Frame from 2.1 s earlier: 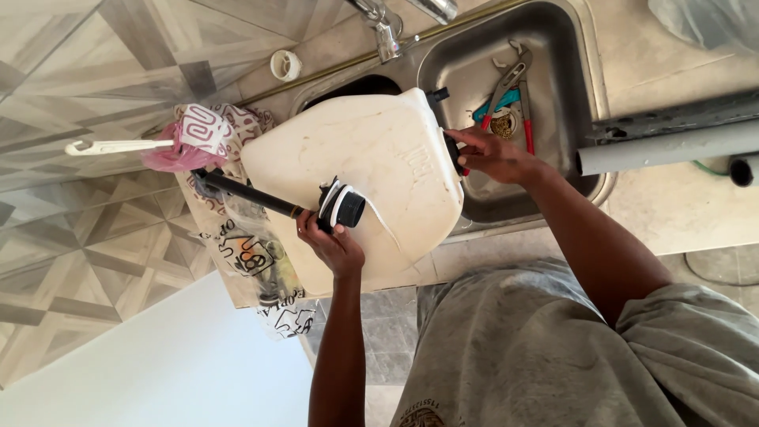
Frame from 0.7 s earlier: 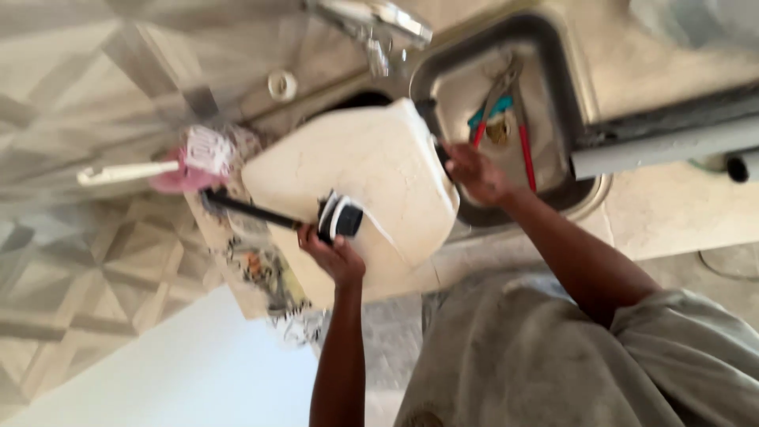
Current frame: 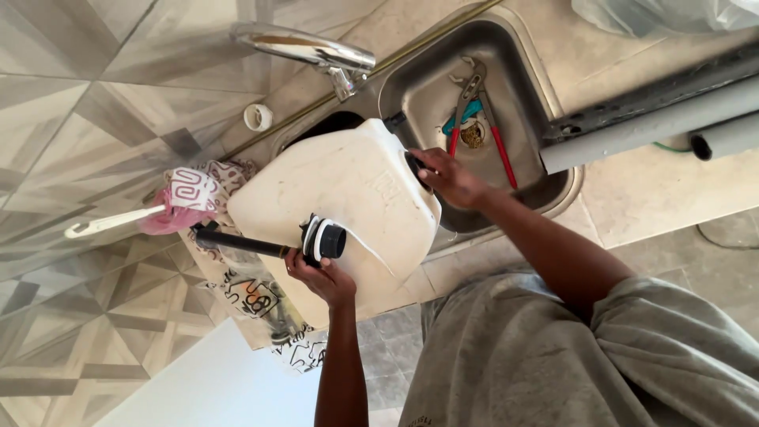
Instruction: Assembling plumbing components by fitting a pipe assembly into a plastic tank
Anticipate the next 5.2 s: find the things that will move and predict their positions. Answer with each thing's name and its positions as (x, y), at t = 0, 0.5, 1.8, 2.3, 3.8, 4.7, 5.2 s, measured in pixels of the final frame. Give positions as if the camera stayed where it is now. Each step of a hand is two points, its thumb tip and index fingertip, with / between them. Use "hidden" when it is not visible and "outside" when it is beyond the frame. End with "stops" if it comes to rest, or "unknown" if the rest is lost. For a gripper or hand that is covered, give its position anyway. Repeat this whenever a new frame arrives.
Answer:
thick black rubber gasket: (419, 170) (430, 178) (442, 159) (418, 170) (416, 166) (448, 168) (471, 173)
right hand: (421, 173)/(415, 153) (432, 169)/(426, 154) (444, 163)/(443, 138) (421, 178)/(413, 153) (419, 183)/(407, 152) (446, 176)/(438, 154) (470, 177)/(464, 163)

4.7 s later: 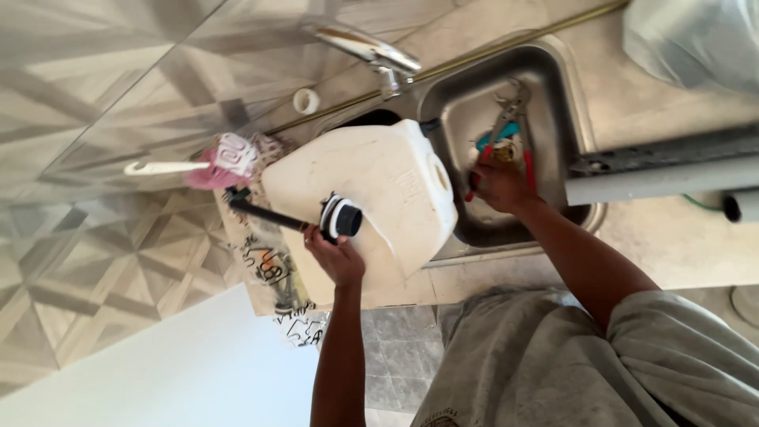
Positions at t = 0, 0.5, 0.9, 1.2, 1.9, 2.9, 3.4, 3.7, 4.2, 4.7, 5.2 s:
black flush valve with overflow pipe: (313, 224) (312, 225) (375, 245) (430, 281) (420, 261) (486, 250) (478, 249) (470, 258) (455, 266) (446, 278) (466, 276)
thick black rubber gasket: (476, 181) (497, 190) (510, 185) stops
white plastic ring nut: (336, 218) (334, 219) (394, 212) (472, 245) (441, 231) (498, 228) (492, 232) (492, 249) (502, 272) (488, 238) (489, 224)
left hand: (341, 236)/(319, 226) (343, 237)/(316, 227) (407, 255)/(378, 241) (472, 296)/(437, 279) (453, 278)/(411, 254) (503, 263)/(468, 258) (483, 262)/(459, 257) (454, 258)/(447, 268) (434, 239)/(448, 282) (446, 233)/(478, 276) (474, 282)/(472, 235)
right hand: (472, 189)/(469, 166) (495, 194)/(493, 179) (445, 252)/(442, 185) (469, 281)/(456, 217) (457, 267)/(457, 230) (511, 231)/(511, 227) (515, 236)/(503, 212) (513, 253)/(496, 232) (526, 307)/(507, 249) (518, 240)/(503, 226) (507, 220)/(502, 211)

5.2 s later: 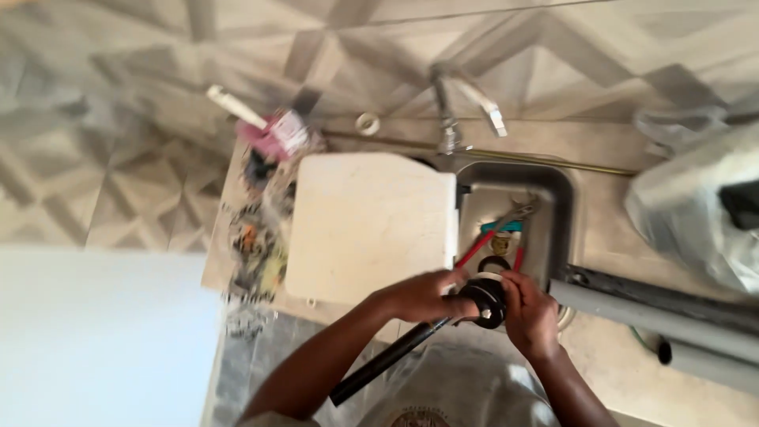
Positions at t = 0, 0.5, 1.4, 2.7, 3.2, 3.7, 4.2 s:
black flush valve with overflow pipe: (457, 312) (461, 301) (436, 294) (432, 304) (447, 319) (440, 329) (419, 338)
white plastic ring nut: (491, 278) (481, 279) (503, 243) (483, 291) hidden hidden hidden
thin black flat washer: hidden hidden hidden (528, 292) (525, 298) (542, 342) (590, 345)
left hand: (478, 308)/(475, 280) (485, 321)/(455, 269) (459, 313)/(439, 274) (447, 336)/(443, 271) (463, 376)/(463, 284) (450, 380)/(443, 290) (399, 376)/(418, 310)
right hand: (506, 281)/(502, 274) (488, 291)/(488, 273) (542, 256)/(547, 257) (535, 316)/(523, 270) (533, 294)/(513, 278) (537, 354)/(529, 329) (574, 349)/(580, 333)

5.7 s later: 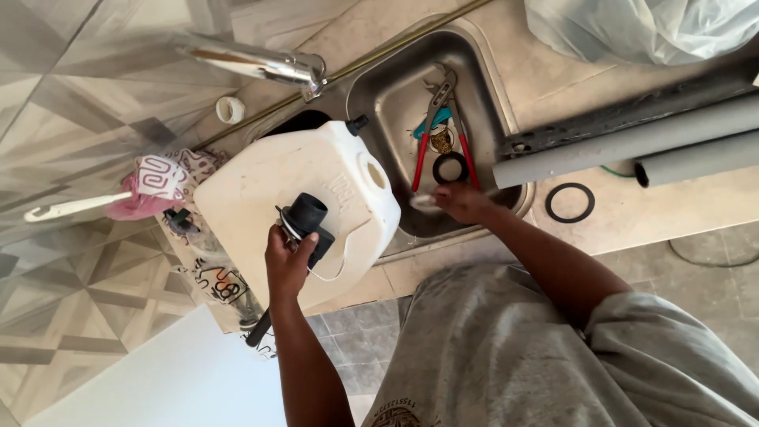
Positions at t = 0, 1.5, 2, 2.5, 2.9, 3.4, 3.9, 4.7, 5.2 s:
black flush valve with overflow pipe: (299, 231) (287, 226) (280, 243) (286, 231) (282, 243) (277, 254) (280, 258) (277, 279) (289, 252)
white plastic ring nut: (427, 203) (377, 168) (376, 169) (375, 174) (375, 173) (375, 171) (377, 163) (378, 157) (398, 139)
left hand: (316, 234)/(292, 227) (285, 233)/(288, 224) (276, 252)/(287, 241) (279, 238)/(298, 236) (282, 251)/(288, 241) (279, 264)/(282, 253) (280, 265)/(276, 251) (279, 272)/(275, 259) (281, 252)/(275, 238)
right hand: (432, 198)/(434, 200) (379, 182)/(381, 159) (376, 182)/(374, 152) (378, 188)/(375, 160) (378, 187)/(373, 159) (378, 189)/(375, 155) (379, 178)/(377, 153) (376, 175)/(376, 148) (408, 144)/(396, 152)

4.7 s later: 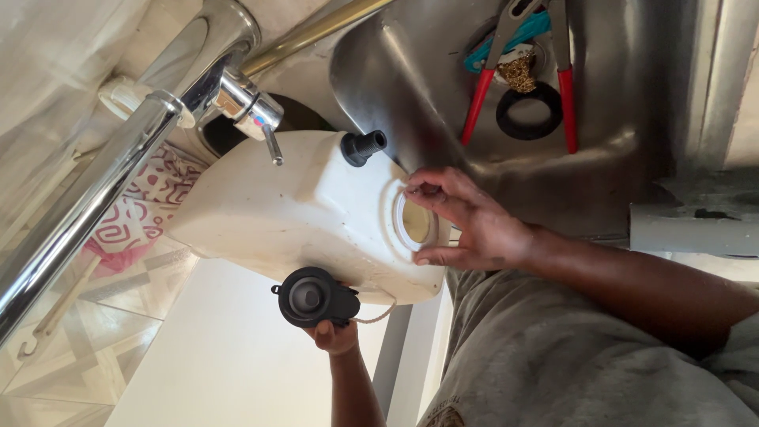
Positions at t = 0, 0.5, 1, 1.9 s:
white plastic ring nut: (415, 221) (446, 171) (479, 183) (491, 282)
left hand: (316, 295)/(303, 265) (313, 310)/(298, 275) (326, 301)/(312, 275) (318, 311)/(288, 280)
right hand: (418, 259)/(409, 196) (467, 186)/(443, 185) (489, 221)/(498, 204) (532, 320)/(551, 295)

